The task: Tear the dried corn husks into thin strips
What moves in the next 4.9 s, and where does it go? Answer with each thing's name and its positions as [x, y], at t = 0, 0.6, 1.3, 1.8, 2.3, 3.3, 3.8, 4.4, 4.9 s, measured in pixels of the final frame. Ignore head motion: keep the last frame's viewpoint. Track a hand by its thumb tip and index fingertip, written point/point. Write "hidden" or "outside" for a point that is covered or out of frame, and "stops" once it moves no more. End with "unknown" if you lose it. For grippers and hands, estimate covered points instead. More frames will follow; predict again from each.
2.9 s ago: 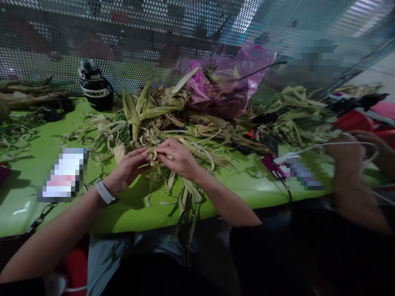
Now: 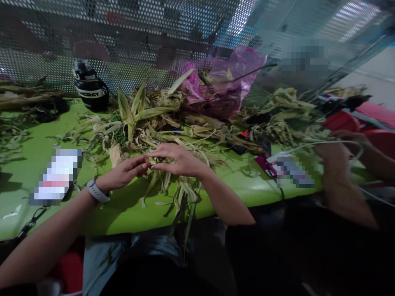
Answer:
pale green dried corn husk piece: [151, 162] [150, 154] [148, 147] [147, 148] [148, 149] [147, 143] [117, 123] [109, 117] [119, 122]
left hand: [149, 166]/[148, 173] [146, 161]/[147, 167] [144, 156]/[144, 159] [144, 158]/[146, 162] [146, 158]/[145, 164] [141, 155]/[140, 160] [115, 137]/[116, 137] [108, 130]/[107, 131] [113, 133]/[114, 135]
right hand: [154, 168]/[146, 158] [156, 155]/[150, 148] [153, 151]/[155, 146] [148, 154]/[150, 154] [148, 153]/[152, 156] [152, 150]/[154, 133] [183, 121]/[184, 126] [167, 135]/[166, 135] [142, 143]/[150, 143]

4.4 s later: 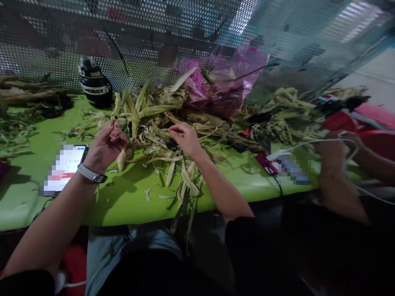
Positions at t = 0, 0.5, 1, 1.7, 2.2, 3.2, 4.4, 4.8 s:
pale green dried corn husk piece: [117, 112] [126, 117] [123, 116] [129, 125] [138, 131] [142, 139] [139, 135] [142, 141]
left hand: [115, 124]/[115, 126] [119, 128]/[121, 129] [120, 127]/[121, 129] [126, 130]/[125, 134] [133, 137]/[134, 140] [141, 147]/[139, 155] [134, 137]/[134, 142] [141, 144]/[140, 148]
right hand: [171, 131]/[170, 131] [146, 139]/[153, 139] [174, 91]/[177, 98] [149, 131]/[147, 127] [140, 135]/[144, 131] [167, 137]/[173, 137] [164, 138]/[169, 148] [146, 152]/[150, 155]

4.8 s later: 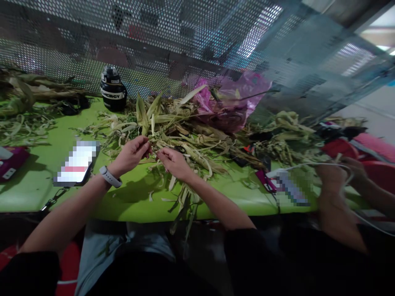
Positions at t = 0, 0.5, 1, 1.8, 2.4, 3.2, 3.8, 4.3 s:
right hand: [156, 153]/[158, 157] [158, 156]/[165, 164] [161, 152]/[170, 157] [155, 152]/[160, 161] [158, 154]/[161, 160] [162, 155]/[165, 159] [162, 154]/[163, 158] [161, 152]/[163, 150]

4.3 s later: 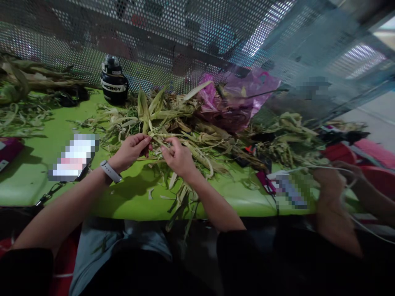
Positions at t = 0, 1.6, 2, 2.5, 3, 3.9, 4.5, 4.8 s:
pale green dried corn husk piece: [156, 139] [175, 158] [140, 131] [161, 140] [157, 138] [170, 162] [145, 127] [130, 118]
left hand: [155, 139]/[151, 147] [161, 166]/[171, 166] [131, 141]/[132, 143] [157, 142]/[156, 147] [154, 142]/[151, 148] unknown
right hand: [162, 149]/[164, 147] [172, 132]/[177, 133] [197, 142]/[196, 146] [161, 152]/[156, 149] [157, 152]/[149, 156] [185, 136]/[183, 139] [179, 142]/[175, 146] [168, 157]/[171, 164]

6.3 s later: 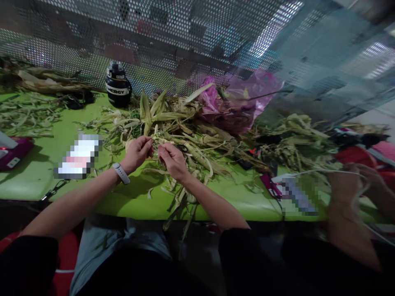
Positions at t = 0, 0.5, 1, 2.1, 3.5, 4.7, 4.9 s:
pale green dried corn husk piece: [156, 143] [154, 144] [153, 146] [157, 148] [157, 150] [161, 159] [159, 160]
left hand: [155, 143]/[153, 148] [153, 142]/[150, 148] [153, 144]/[150, 150] [157, 151]/[155, 154] unknown
right hand: [160, 147]/[163, 159] [155, 153]/[156, 146] [154, 153]/[154, 156] [161, 149]/[159, 153] [163, 145]/[161, 154] [161, 142]/[163, 152] [159, 145]/[160, 154]

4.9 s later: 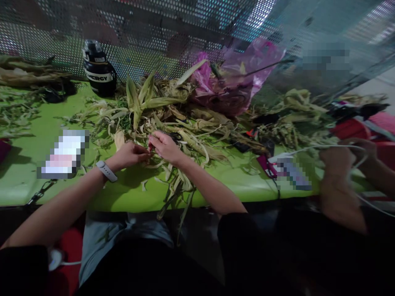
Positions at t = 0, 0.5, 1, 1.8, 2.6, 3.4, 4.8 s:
left hand: [152, 156]/[148, 162] [151, 153]/[150, 149] [149, 154]/[149, 153] [152, 159]/[153, 157] [153, 159]/[152, 159] [155, 155]/[151, 159] [150, 158]/[150, 156]
right hand: [148, 135]/[150, 145] [153, 149]/[162, 153] [153, 143]/[162, 147] [153, 144]/[160, 148] [152, 148]/[152, 148] [159, 157]/[158, 156] [157, 157]/[150, 154]

